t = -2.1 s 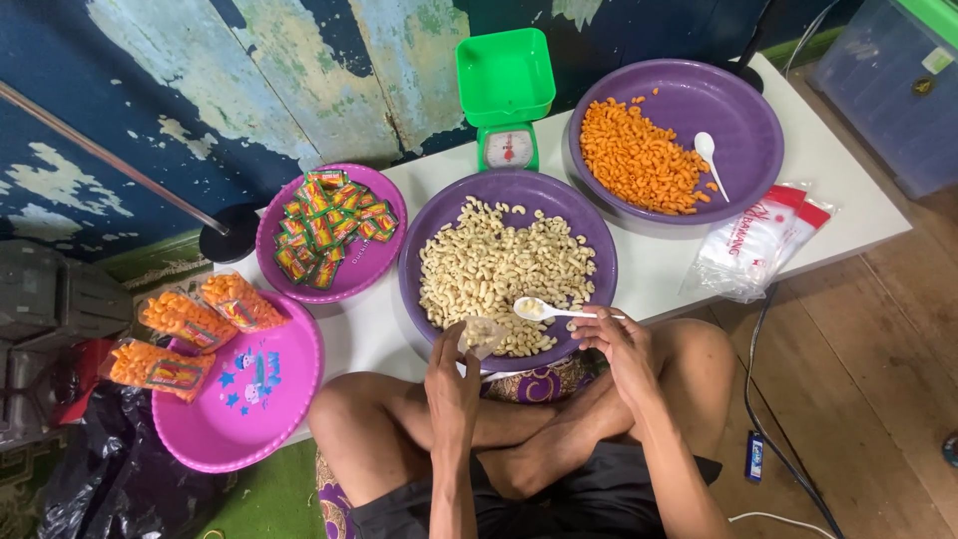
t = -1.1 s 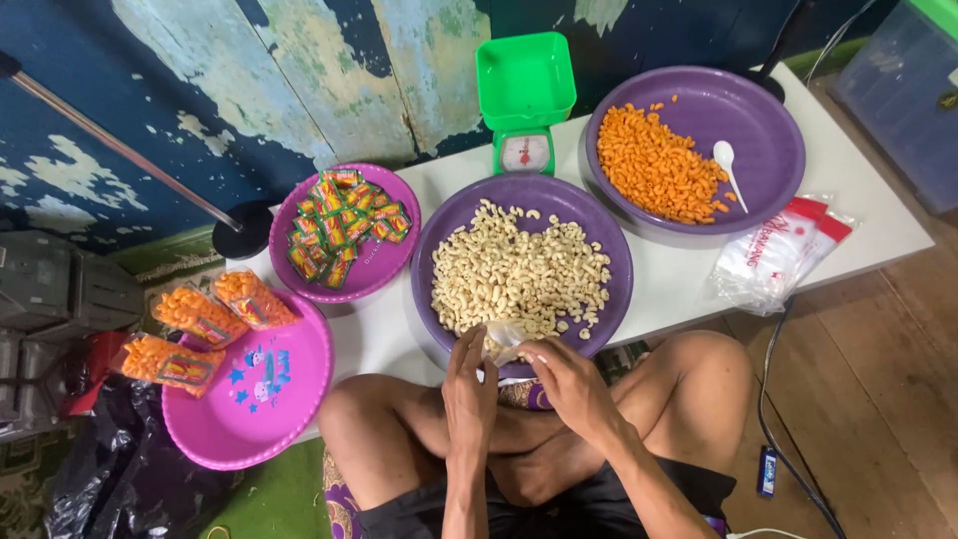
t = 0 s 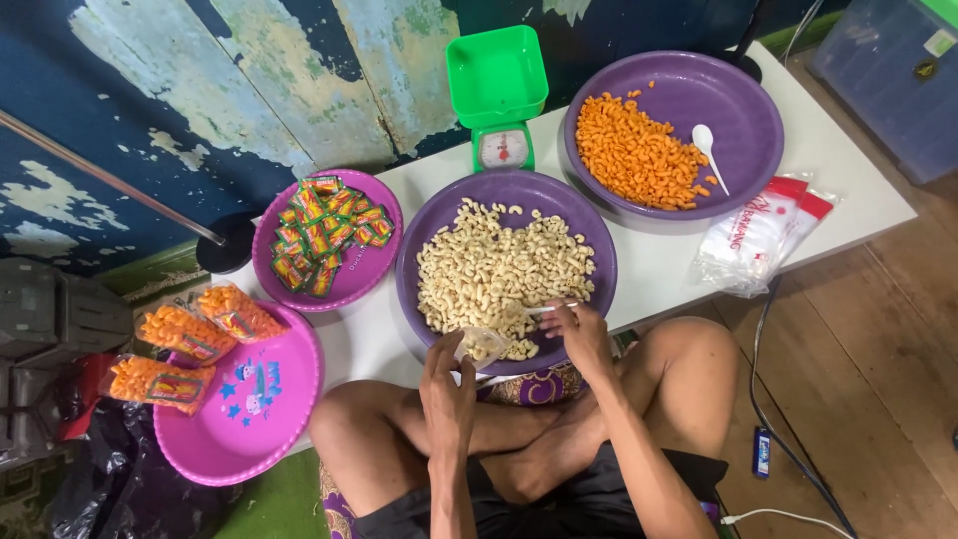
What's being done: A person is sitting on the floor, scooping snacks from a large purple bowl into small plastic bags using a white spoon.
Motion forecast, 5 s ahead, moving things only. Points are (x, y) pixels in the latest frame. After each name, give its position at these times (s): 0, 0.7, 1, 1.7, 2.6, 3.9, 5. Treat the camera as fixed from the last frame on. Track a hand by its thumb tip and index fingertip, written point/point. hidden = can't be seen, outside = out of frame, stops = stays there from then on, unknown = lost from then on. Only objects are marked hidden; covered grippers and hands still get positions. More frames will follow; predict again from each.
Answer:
white plastic spoon: (536, 310) (549, 311) (546, 314) (517, 340) (509, 343) (536, 304) (565, 319)
right hand: (557, 308)/(546, 302) (590, 314)/(576, 308) (597, 310)/(578, 311) (540, 356)/(530, 340) (521, 364)/(510, 347) (564, 306)/(552, 298) (601, 314)/(587, 314)

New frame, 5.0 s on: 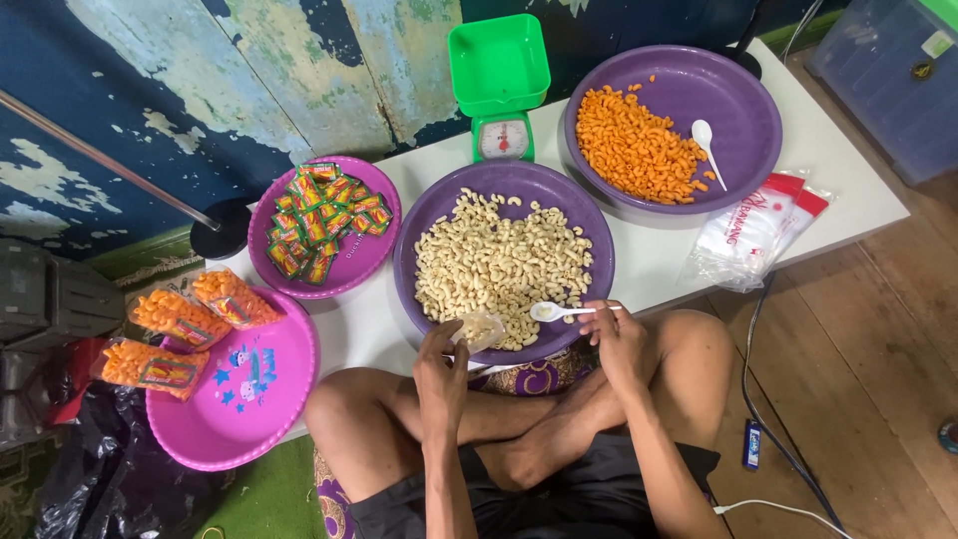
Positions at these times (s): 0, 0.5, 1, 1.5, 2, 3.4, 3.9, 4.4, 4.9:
white plastic spoon: (564, 311) (548, 311) (554, 307) (558, 307) (515, 329) (502, 338) (589, 296) (555, 296) (556, 300)
left hand: (460, 345)/(464, 328) (461, 346)/(461, 325) (460, 348)/(461, 324) (463, 350)/(465, 326) (472, 356)/(476, 331) (478, 353)/(480, 331) (466, 351)/(470, 326) (466, 356)/(467, 329) (468, 354)/(469, 357)
right hand: (600, 307)/(586, 307) (586, 310)/(572, 307) (592, 311)/(578, 307) (601, 310)/(585, 307) (536, 336)/(520, 328) (513, 350)/(498, 344) (606, 298)/(596, 295) (580, 302)/(567, 292) (593, 307)/(580, 300)

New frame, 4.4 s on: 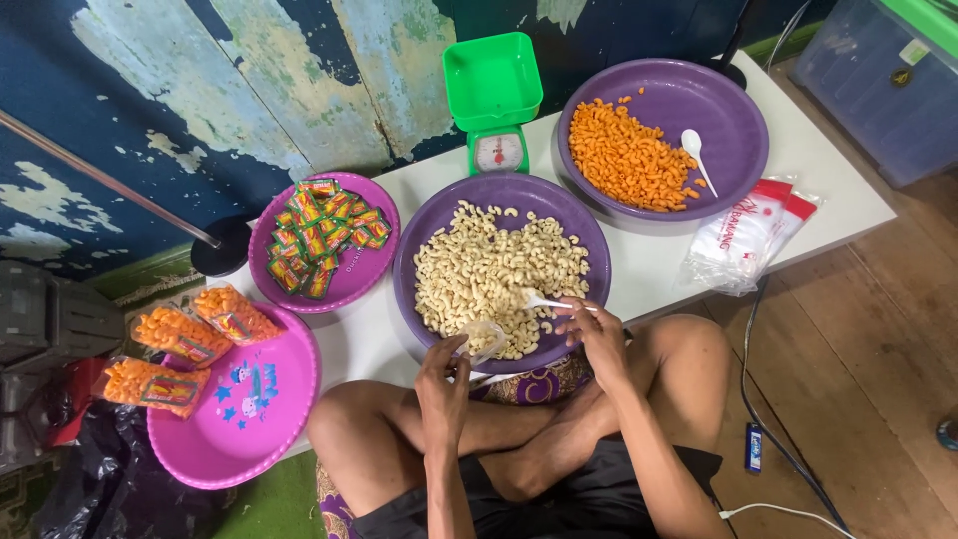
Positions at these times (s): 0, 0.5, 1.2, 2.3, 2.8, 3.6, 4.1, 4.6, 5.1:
white plastic spoon: (551, 302) (552, 307) (557, 310) (505, 339) (490, 340) (562, 329) (531, 318) (539, 321) (548, 321)
left hand: (464, 364)/(465, 337) (466, 362)/(467, 365) (467, 364)/(460, 337) (468, 363)/(469, 339) (463, 365)/(461, 339) stops
right hand: (575, 308)/(563, 299) (589, 313)/(576, 306) (592, 315)/(579, 309) (529, 349)/(510, 342) (505, 352)/(486, 345) (586, 310)/(574, 314) (560, 319)/(546, 315) (572, 322)/(558, 317) (564, 319)/(554, 318)

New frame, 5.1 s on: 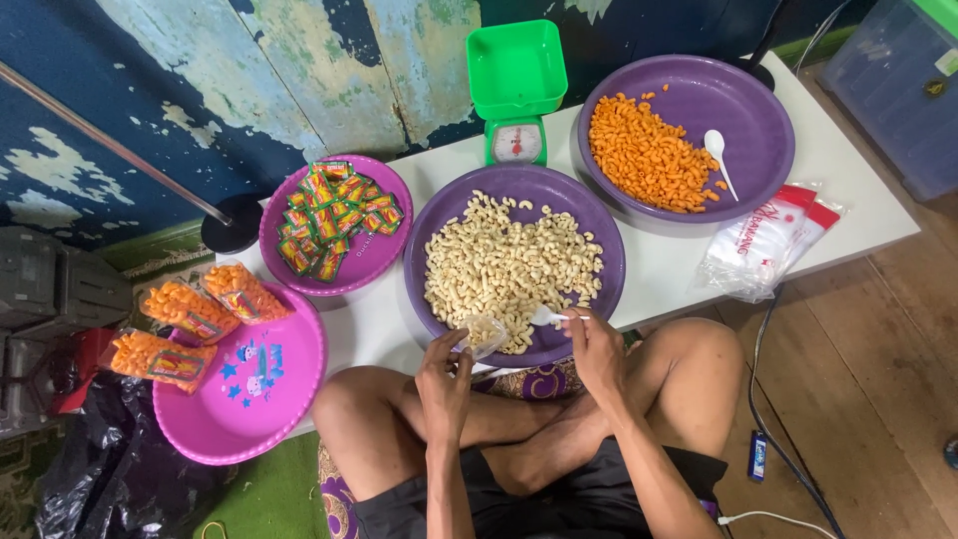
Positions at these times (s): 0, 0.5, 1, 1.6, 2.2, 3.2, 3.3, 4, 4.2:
white plastic spoon: (557, 317) (559, 303) (560, 309) (531, 336) (502, 338) (546, 302) (542, 306) (559, 306) (563, 307)
right hand: (574, 316)/(564, 314) (593, 315)/(581, 303) (595, 318)/(581, 310) (563, 333)/(549, 326) (521, 356)/(501, 344) (566, 317)/(553, 302) (560, 317)/(550, 303) (595, 317)/(581, 307) (604, 314)/(588, 307)

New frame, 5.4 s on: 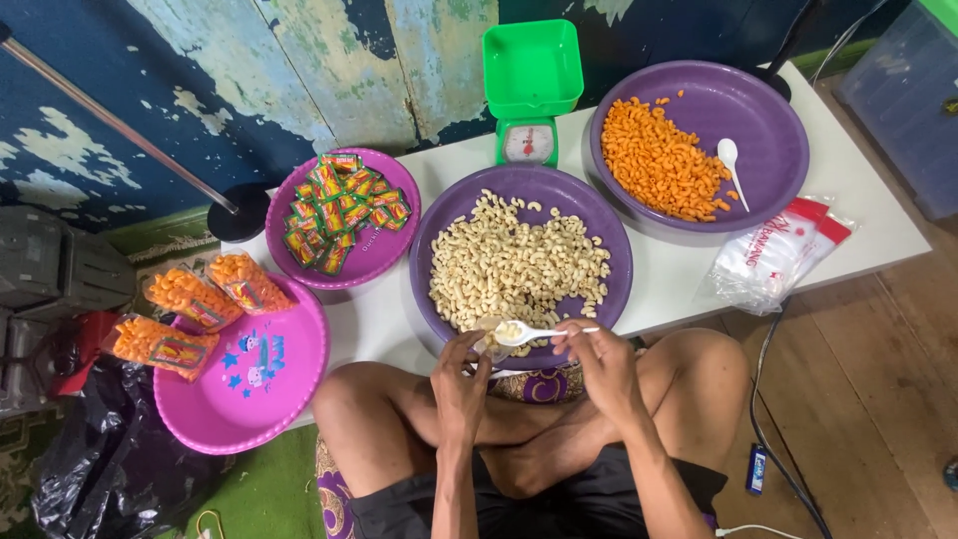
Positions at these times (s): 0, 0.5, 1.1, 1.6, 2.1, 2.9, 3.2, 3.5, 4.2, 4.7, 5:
white plastic spoon: (537, 332) (515, 340) (513, 343) (511, 342) (524, 340) (524, 343) (520, 347) (521, 344) (532, 336) (531, 340) (526, 343)
left hand: (487, 361)/(481, 335) (494, 361)/(489, 339) (486, 356)/(484, 336) (479, 355)/(487, 338) (487, 355)/(494, 337) (491, 360)/(488, 337) (489, 363)/(491, 338) (491, 362)/(491, 334) (488, 356)/(494, 333) (492, 360)/(500, 333) (497, 361)/(503, 331)
right hand: (570, 335)/(555, 328) (532, 363)/(520, 347) (528, 355)/(515, 350) (523, 362)/(504, 351) (535, 353)/(528, 349) (537, 364)/(527, 352) (534, 366)/(526, 356) (534, 361)/(525, 347) (546, 353)/(535, 350) (546, 358)/(533, 356) (539, 360)/(527, 357)

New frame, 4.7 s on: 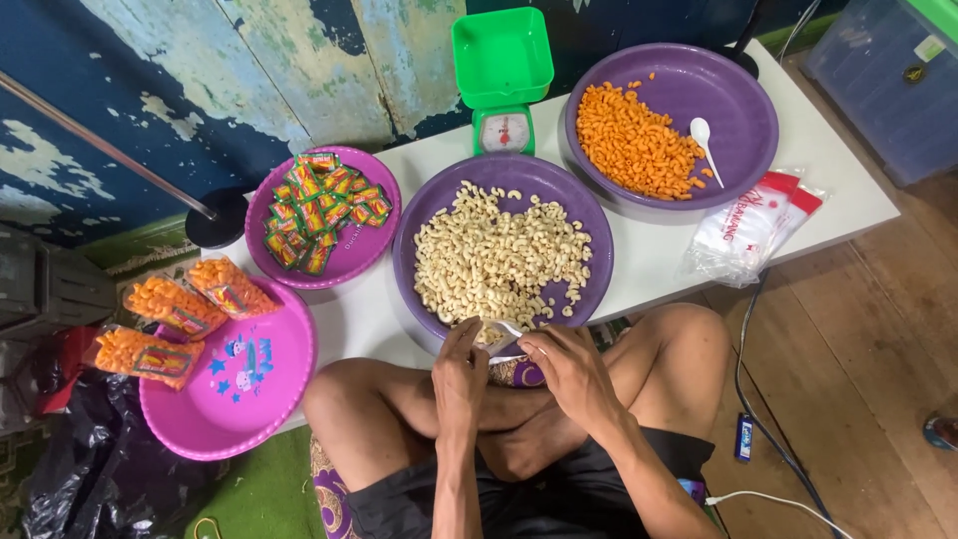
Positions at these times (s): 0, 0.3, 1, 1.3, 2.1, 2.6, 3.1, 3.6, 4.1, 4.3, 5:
white plastic spoon: (512, 329) (508, 334) (512, 331) (510, 334) (585, 303) (529, 295) (546, 295) (548, 297) (546, 312) (521, 331) (502, 331)
left hand: (475, 352)/(483, 325) (481, 353)/(485, 323) (482, 356)/(488, 324) (480, 356)/(486, 324) (466, 351)/(473, 323) (471, 347)/(463, 327) (467, 351)/(466, 329) stops
right hand: (527, 346)/(514, 346) (521, 349)/(510, 347) (519, 349)/(506, 344) (517, 350)/(506, 350) (618, 297)/(599, 305) (544, 294)/(533, 289) (580, 299)/(565, 292) (584, 299)/(568, 297) (597, 304)/(577, 307) (553, 322)/(539, 329) (516, 344)/(501, 340)

